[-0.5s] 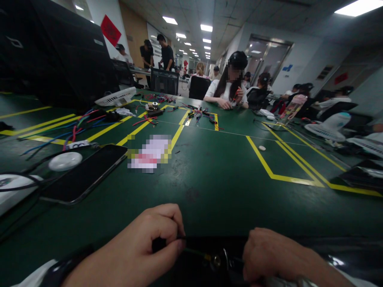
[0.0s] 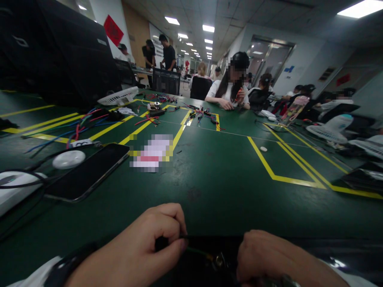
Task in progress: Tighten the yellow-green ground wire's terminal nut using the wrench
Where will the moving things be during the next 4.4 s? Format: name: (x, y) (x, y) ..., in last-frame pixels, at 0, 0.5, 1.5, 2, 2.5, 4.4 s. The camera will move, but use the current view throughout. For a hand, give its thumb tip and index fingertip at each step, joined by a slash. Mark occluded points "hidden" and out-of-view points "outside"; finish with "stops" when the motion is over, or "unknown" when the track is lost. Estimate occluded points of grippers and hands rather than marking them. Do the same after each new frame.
silver metal wrench: (279, 281) (278, 278) (275, 254) (275, 244) (274, 281) (275, 279)
right hand: (233, 285)/outside (214, 278)/(221, 271) unknown

